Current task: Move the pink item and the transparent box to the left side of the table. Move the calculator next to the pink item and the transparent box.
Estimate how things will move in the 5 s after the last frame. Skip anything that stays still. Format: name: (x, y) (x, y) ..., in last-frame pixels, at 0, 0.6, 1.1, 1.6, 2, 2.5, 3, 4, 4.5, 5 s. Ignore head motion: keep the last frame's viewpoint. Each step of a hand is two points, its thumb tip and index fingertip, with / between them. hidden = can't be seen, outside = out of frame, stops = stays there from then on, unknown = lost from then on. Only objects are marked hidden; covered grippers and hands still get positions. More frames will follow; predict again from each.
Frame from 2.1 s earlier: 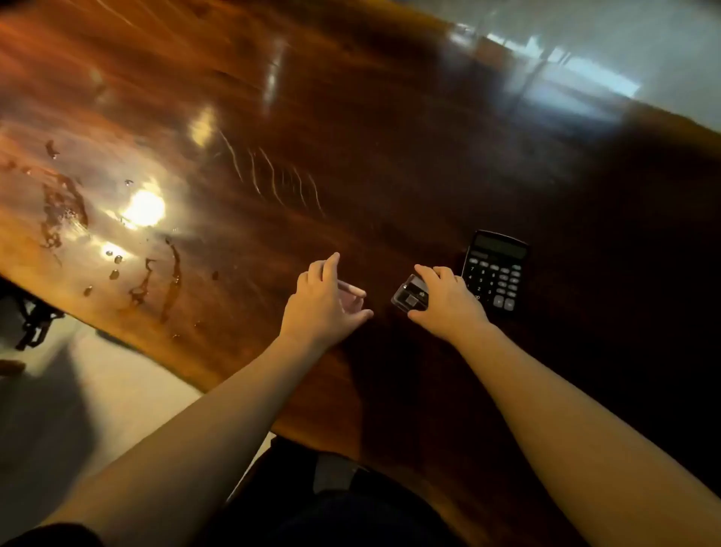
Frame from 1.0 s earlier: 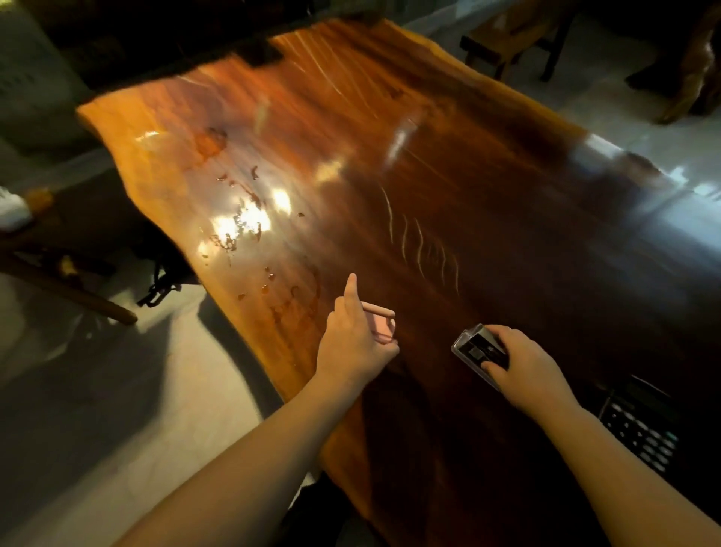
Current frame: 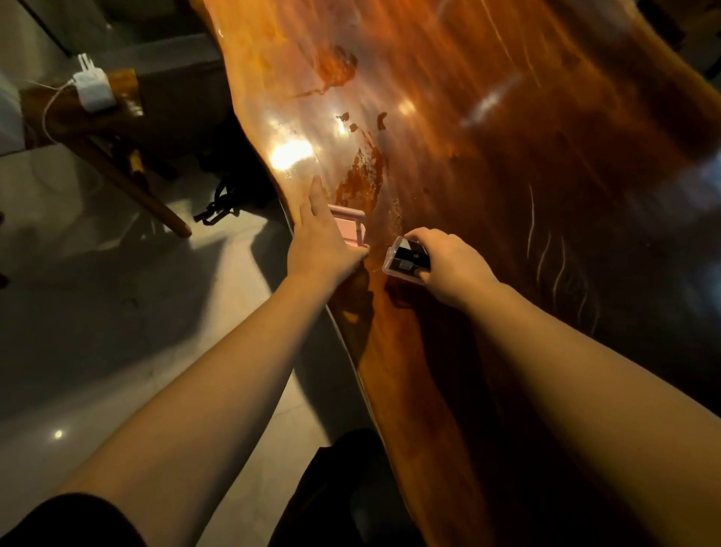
black calculator: outside outside outside outside outside outside outside (511, 309) (479, 287) (477, 299)
left hand: (371, 246)/(317, 175) (371, 246)/(324, 188) (463, 334)/(455, 279) (624, 494)/(633, 414) outside/(698, 480) outside/(670, 479) (633, 510)/(638, 432) (426, 380)/(407, 316) (405, 369)/(381, 309) (439, 371)/(425, 305)
right hand: (418, 274)/(406, 237) (414, 279)/(409, 229) (522, 343)/(548, 296) (671, 493)/outside outside (704, 540)/outside (698, 527)/outside (474, 333)/(530, 299) (442, 312)/(492, 278) (482, 334)/(531, 302)

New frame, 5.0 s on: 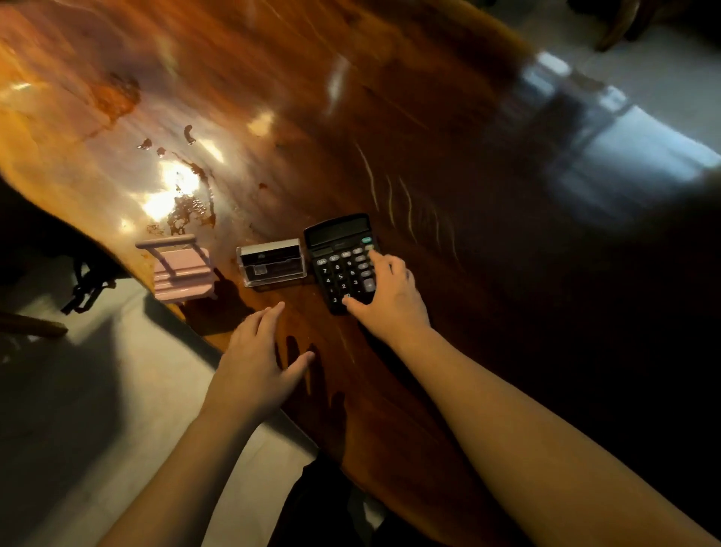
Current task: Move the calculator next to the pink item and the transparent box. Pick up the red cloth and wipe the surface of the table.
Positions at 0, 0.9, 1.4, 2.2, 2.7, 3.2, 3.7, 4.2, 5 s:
folded red cloth: hidden outside outside outside outside outside outside outside (592, 505)
left hand: (313, 352)/(277, 299) (639, 540)/(641, 442) outside outside outside outside outside outside (620, 497)/(633, 480)
right hand: (344, 297)/(374, 250) outside outside outside outside outside unknown

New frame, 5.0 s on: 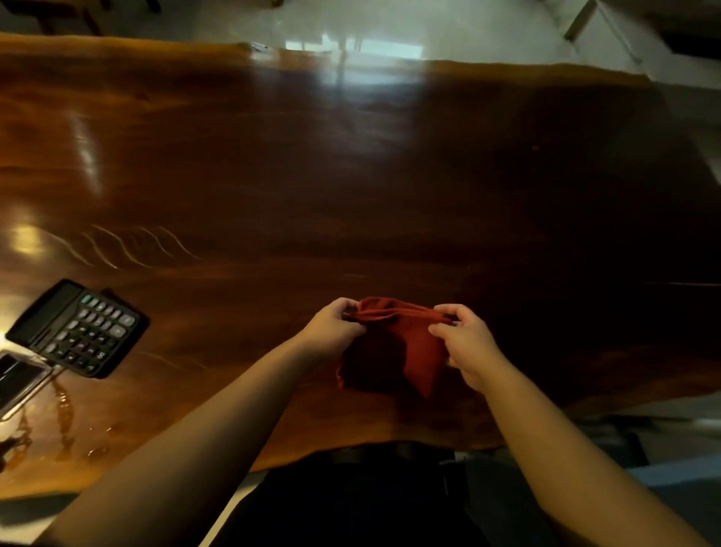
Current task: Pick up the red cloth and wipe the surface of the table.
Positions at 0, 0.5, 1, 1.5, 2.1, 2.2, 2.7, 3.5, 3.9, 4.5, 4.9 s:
folded red cloth: (392, 344) (427, 332) (430, 330) (383, 318) (311, 336) (314, 343) (376, 372) (408, 319) (338, 325) (353, 392) (421, 368)
left hand: (363, 331)/(368, 314) (368, 336)/(354, 315) (322, 398)/(259, 352) (296, 415)/(236, 361) (274, 437)/(213, 379) (282, 433)/(222, 374) (322, 421)/(269, 356) (307, 430)/(244, 374) (301, 435)/(238, 380) (298, 442)/(244, 375) (314, 425)/(266, 355)
right hand: (431, 329)/(431, 310) (427, 317)/(433, 296) (397, 334)/(414, 301) (358, 322)/(375, 289) (283, 346)/(297, 305) (285, 356)/(294, 312) (348, 396)/(343, 353) (376, 330)/(382, 294) (303, 339)/(312, 299) (323, 431)/(315, 382) (389, 388)/(392, 346)

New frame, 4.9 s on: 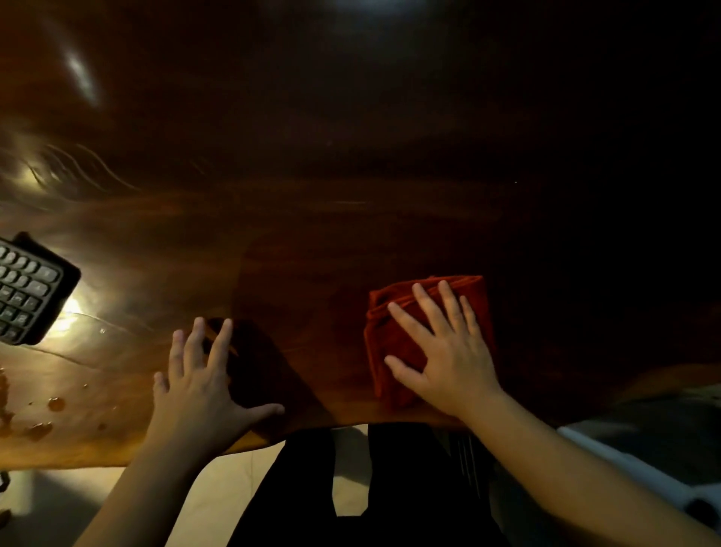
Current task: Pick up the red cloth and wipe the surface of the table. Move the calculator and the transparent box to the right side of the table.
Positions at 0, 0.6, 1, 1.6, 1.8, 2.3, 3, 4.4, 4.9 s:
transparent box with dark card: outside outside outside outside outside outside outside outside (121, 243)
black calculator: (20, 288) (20, 288) (20, 288) (20, 288) (20, 288) (20, 288) (20, 288) (12, 255) (204, 177)
folded red cloth: (429, 341) (372, 251) (296, 313) (375, 353) (399, 353) (396, 356) (381, 348) stops
left hand: (284, 407)/(225, 314) (270, 430)/(203, 345) (268, 430)/(199, 348) (281, 423)/(214, 338) (291, 416)/(221, 333) (283, 404)/(200, 347) (19, 388)/outside outside (107, 256)/(95, 218)
right hand: (389, 356)/(395, 300) (327, 259)/(345, 209) (254, 337)/(255, 277) (341, 385)/(331, 327) (364, 385)/(355, 326) (360, 386)/(349, 328) (122, 353)/(149, 278) (11, 318)/outside (181, 236)/(196, 149)

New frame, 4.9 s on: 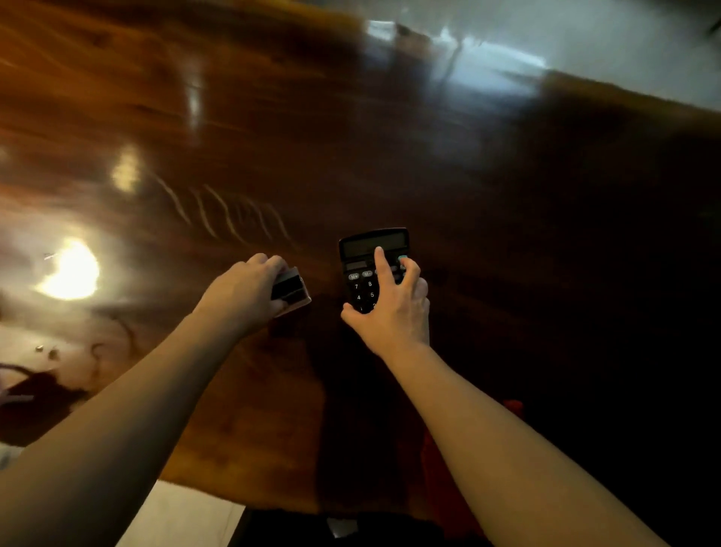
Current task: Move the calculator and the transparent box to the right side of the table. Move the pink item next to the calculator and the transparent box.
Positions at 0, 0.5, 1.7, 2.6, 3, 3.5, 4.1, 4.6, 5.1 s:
small pink toy chair: hidden hidden hidden hidden outside (48, 330) (307, 277) (420, 290) (437, 294)
transparent box with dark card: (284, 293) (448, 306) (485, 315) stops
black calculator: (377, 270) (528, 307) (548, 323) stops
left hand: (284, 305)/(285, 273) (455, 314)/(464, 285) (452, 315)/(449, 264) (21, 355)/outside (19, 385)/outside (85, 334)/(5, 293) (330, 304)/(302, 238) (443, 322)/(433, 257) (465, 330)/(451, 262)
right hand: (342, 306)/(381, 249) (493, 326)/(547, 290) (505, 333)/(557, 302) (227, 344)/(243, 277) (205, 355)/(217, 287) (254, 342)/(277, 278) (386, 358)/(422, 309) (472, 385)/(509, 342) (487, 380)/(519, 337)

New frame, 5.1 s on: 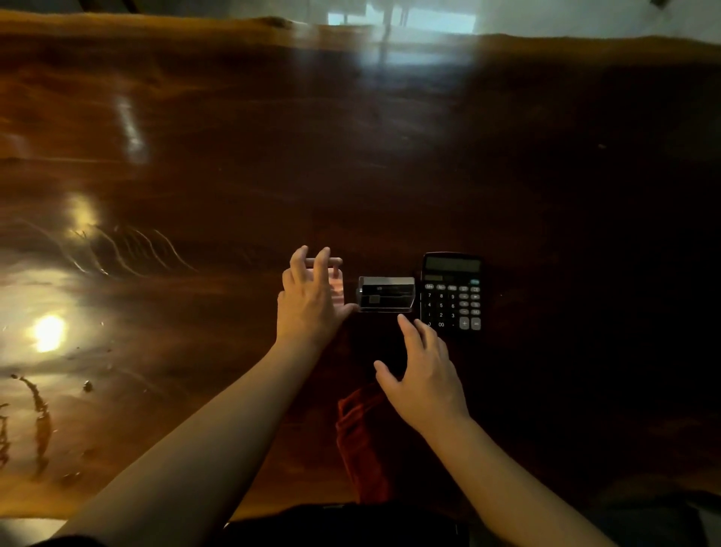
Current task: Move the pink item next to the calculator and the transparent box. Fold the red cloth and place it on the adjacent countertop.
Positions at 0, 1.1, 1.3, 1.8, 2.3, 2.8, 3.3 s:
folded red cloth: (389, 444) (389, 444) (389, 444) (388, 445) (400, 445) (484, 500) outside
left hand: (357, 315)/(326, 253) (347, 375)/(307, 328) (345, 393)/(313, 346) (352, 427)/(322, 393) (370, 427)/(356, 423) (432, 453)/(432, 441) outside
right hand: (376, 359)/(404, 311) (419, 399)/(438, 349) (420, 414)/(444, 367) (421, 414)/(449, 386) (424, 422)/(427, 413) (506, 525)/(512, 480) outside

